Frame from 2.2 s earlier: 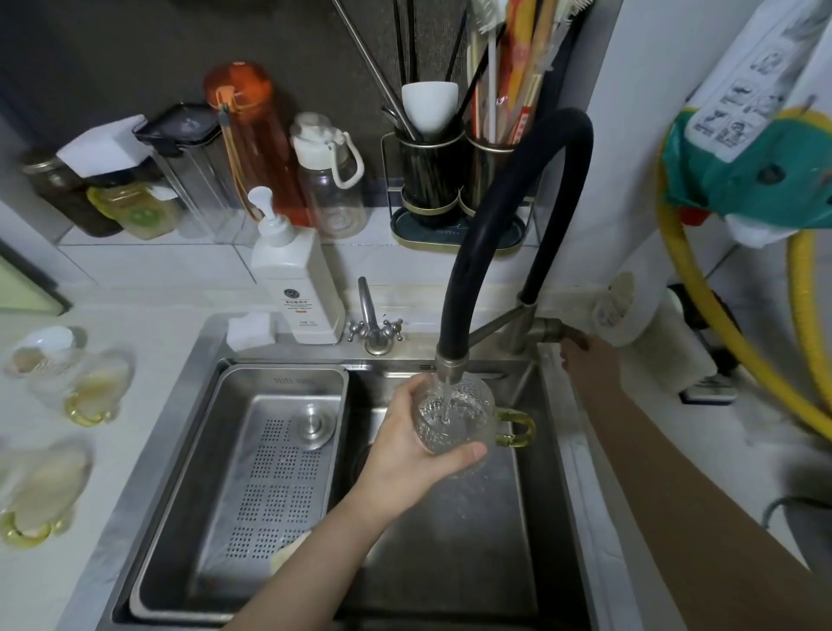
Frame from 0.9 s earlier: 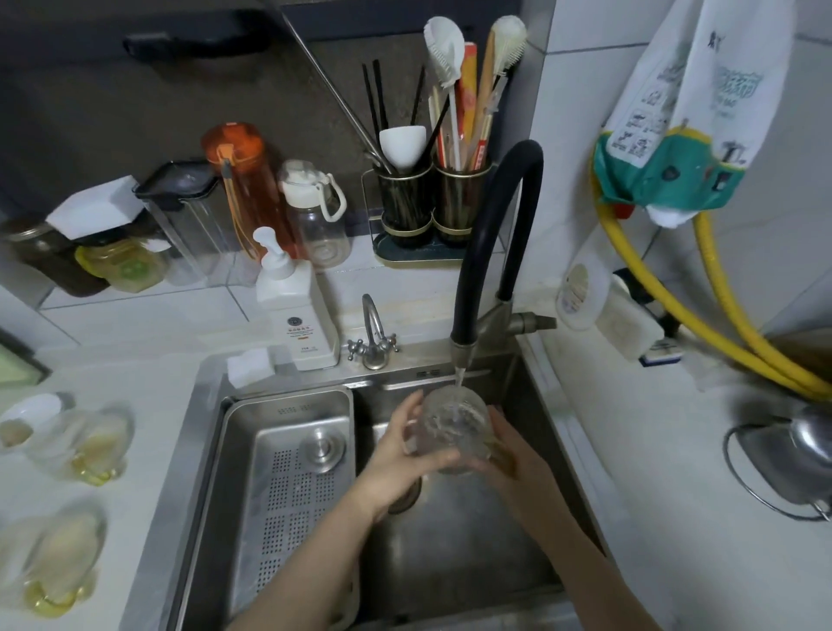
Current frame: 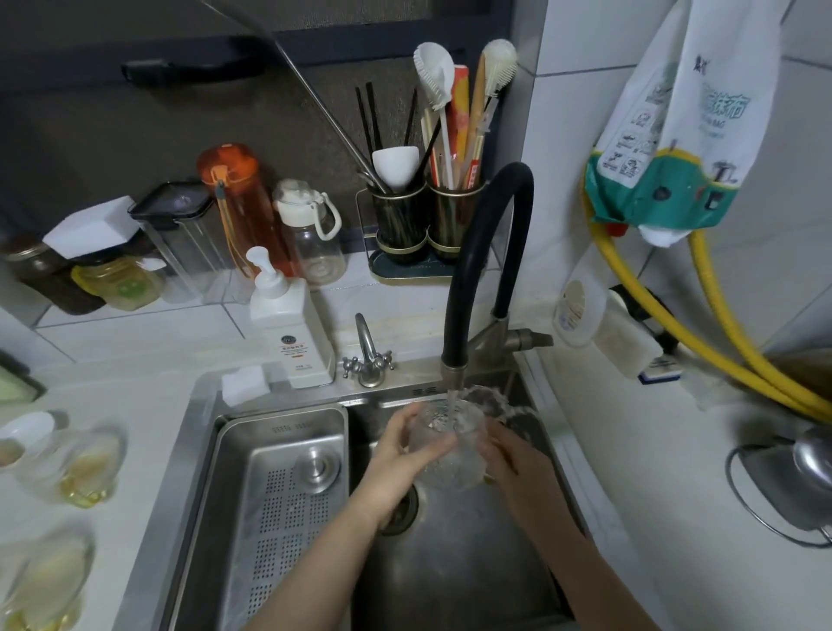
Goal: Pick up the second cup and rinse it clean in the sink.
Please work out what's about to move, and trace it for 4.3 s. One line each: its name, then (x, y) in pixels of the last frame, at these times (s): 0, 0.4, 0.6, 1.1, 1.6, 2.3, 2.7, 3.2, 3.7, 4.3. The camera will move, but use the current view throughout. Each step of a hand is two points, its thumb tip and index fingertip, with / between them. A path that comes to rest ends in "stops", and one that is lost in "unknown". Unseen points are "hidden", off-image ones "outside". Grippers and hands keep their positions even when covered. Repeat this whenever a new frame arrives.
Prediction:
textured glass cup with yellow handle: (449, 440) (460, 433) (456, 421) (437, 426) (434, 428) (439, 422) (432, 428) (443, 430) (438, 428) (445, 427)
left hand: (455, 438)/(435, 406) (459, 398)/(445, 392) (477, 424)/(447, 388) (453, 420)/(437, 386) (416, 395)/(433, 394) (443, 410)/(424, 381) (426, 401)/(416, 385) (435, 391)/(435, 389) (432, 385)/(437, 388) (438, 379)/(446, 387)
right hand: (479, 437)/(473, 420) (477, 438)/(466, 448) (480, 431)/(468, 436) (468, 402)/(453, 414) (445, 405)/(424, 412) (443, 399)/(422, 407) (425, 410)/(405, 414) (437, 421)/(425, 426) (439, 468)/(417, 460) (434, 451)/(417, 434)

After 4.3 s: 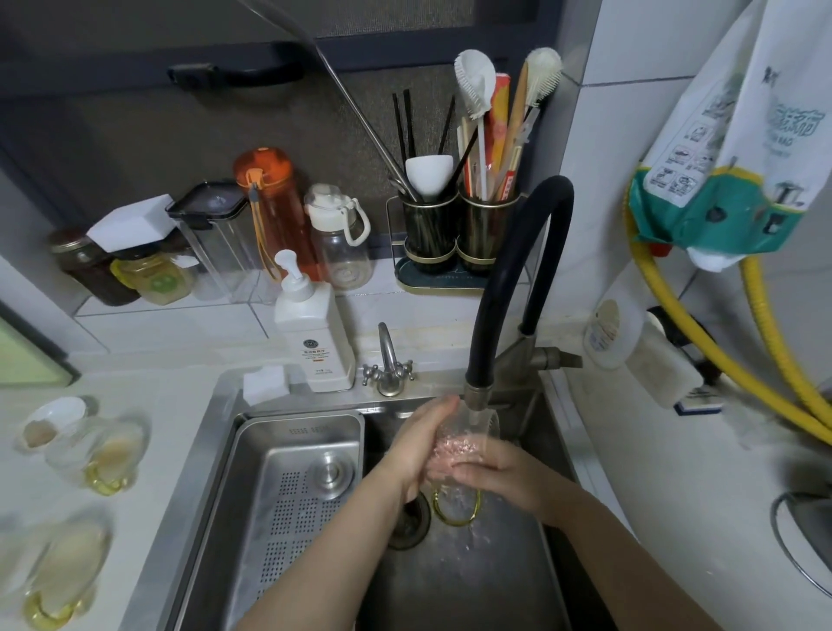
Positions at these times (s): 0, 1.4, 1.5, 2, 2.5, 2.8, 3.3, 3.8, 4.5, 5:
textured glass cup with yellow handle: (464, 448) (469, 461) (473, 451) (480, 463) (472, 471) (467, 460) (454, 473) (508, 452) (495, 440) (495, 466)
left hand: (459, 396)/(467, 405) (443, 424)/(444, 436) (458, 454)/(450, 457) (437, 467)/(443, 455) (436, 474)/(439, 442) (432, 462)/(436, 430) (435, 443)/(433, 444) (469, 431)/(471, 447) (452, 424)/(453, 438) (463, 436)/(466, 454)
right hand: (451, 473)/(434, 453) (472, 470)/(464, 478) (465, 470)/(462, 478) (466, 492)/(483, 424) (451, 505)/(463, 447) (461, 488)/(458, 442) (466, 442)/(468, 433) (532, 397)/(556, 356) (530, 399)/(542, 366) (494, 415)/(489, 435)

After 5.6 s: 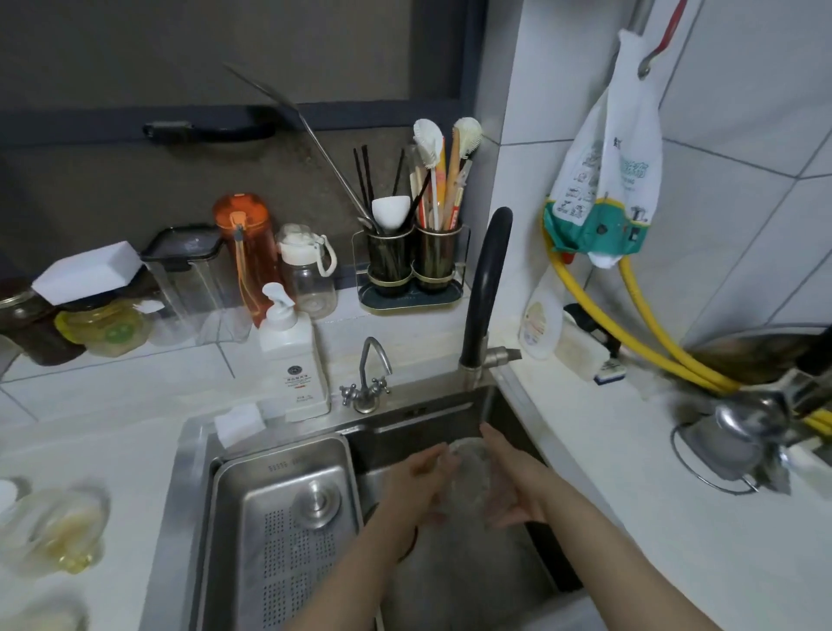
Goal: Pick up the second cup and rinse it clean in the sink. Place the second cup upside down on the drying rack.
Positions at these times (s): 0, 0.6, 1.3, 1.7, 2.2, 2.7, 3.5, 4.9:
textured glass cup with yellow handle: (471, 479) (474, 502) (503, 506) (480, 516) outside hidden outside outside
left hand: (456, 449)/(453, 441) (449, 471)/(446, 459) (475, 487)/(463, 469) (433, 526)/(431, 522) outside unknown
right hand: (479, 422)/(476, 456) (476, 491)/(484, 459) (539, 485)/(521, 476) (537, 604)/(504, 478) outside unknown

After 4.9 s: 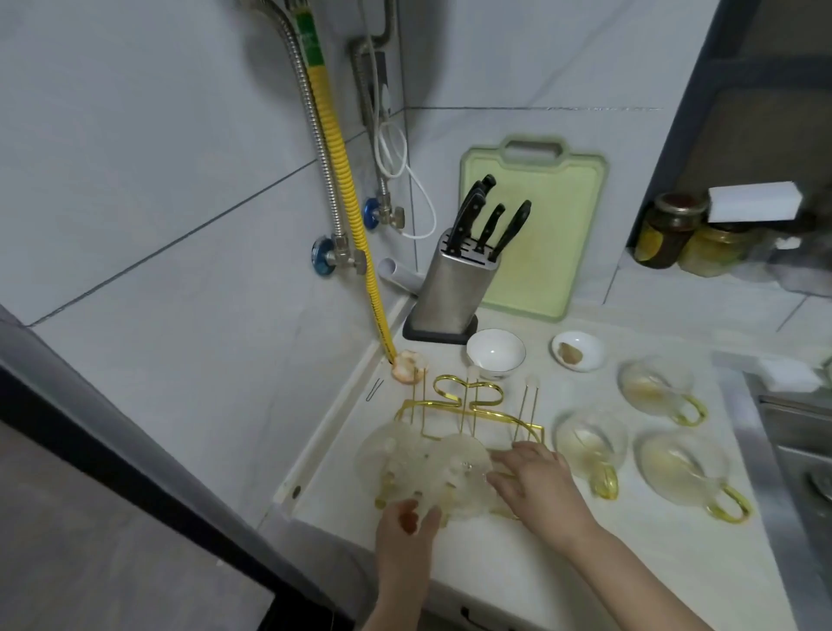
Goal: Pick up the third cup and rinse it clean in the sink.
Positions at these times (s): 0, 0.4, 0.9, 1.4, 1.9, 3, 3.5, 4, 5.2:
textured glass cup with yellow handle: (591, 445) (591, 445) (588, 447) (593, 468) (717, 552) outside outside outside outside
left hand: (439, 511)/(421, 505) (505, 488)/(495, 469) (586, 467)/(590, 448) (610, 493)/(606, 461) (749, 613)/(705, 495) outside outside outside outside
right hand: (483, 467)/(485, 449) (526, 471)/(518, 454) (603, 470)/(615, 478) (638, 492)/(639, 507) (801, 612)/(791, 605) outside outside outside outside

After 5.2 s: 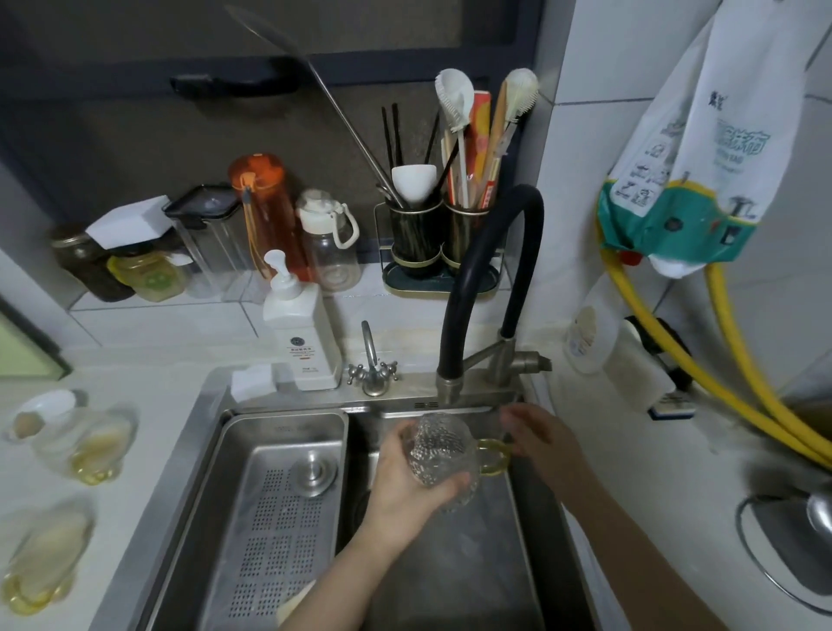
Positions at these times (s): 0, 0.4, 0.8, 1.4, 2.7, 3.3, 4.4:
textured glass cup with yellow handle: (442, 457) (446, 430) (450, 430) (446, 434) (424, 454) (445, 453) (426, 449)
left hand: (470, 483)/(425, 427) (483, 455)/(426, 397) (482, 459)/(431, 397) (472, 465)/(438, 395) (423, 488)/(407, 414) (431, 482)/(417, 425) (395, 434)/(388, 446)
right hand: (503, 420)/(497, 416) (540, 367)/(545, 365) (550, 365)/(547, 368) (487, 412)/(477, 403) (423, 474)/(433, 429) (437, 474)/(442, 433) (421, 457)/(425, 420)

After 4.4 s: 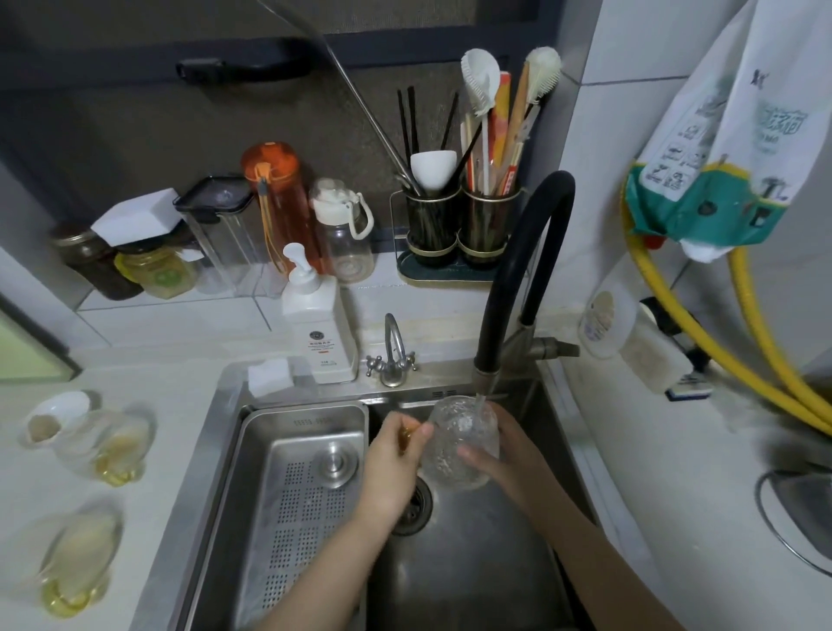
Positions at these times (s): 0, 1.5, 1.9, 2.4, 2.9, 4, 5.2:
textured glass cup with yellow handle: (460, 441) (472, 437) (463, 429) (472, 446) (463, 448) (467, 452) (454, 421)
left hand: (427, 427)/(421, 438) (473, 388)/(469, 410) (465, 405)/(455, 383) (469, 411)/(430, 406) (451, 403)/(432, 417) (472, 421)/(412, 385) (465, 409)/(442, 374)
right hand: (457, 449)/(458, 413) (469, 401)/(462, 398) (478, 396)/(450, 407) (483, 401)/(464, 415) (454, 409)/(459, 403) (488, 422)/(473, 423) (467, 405)/(447, 409)

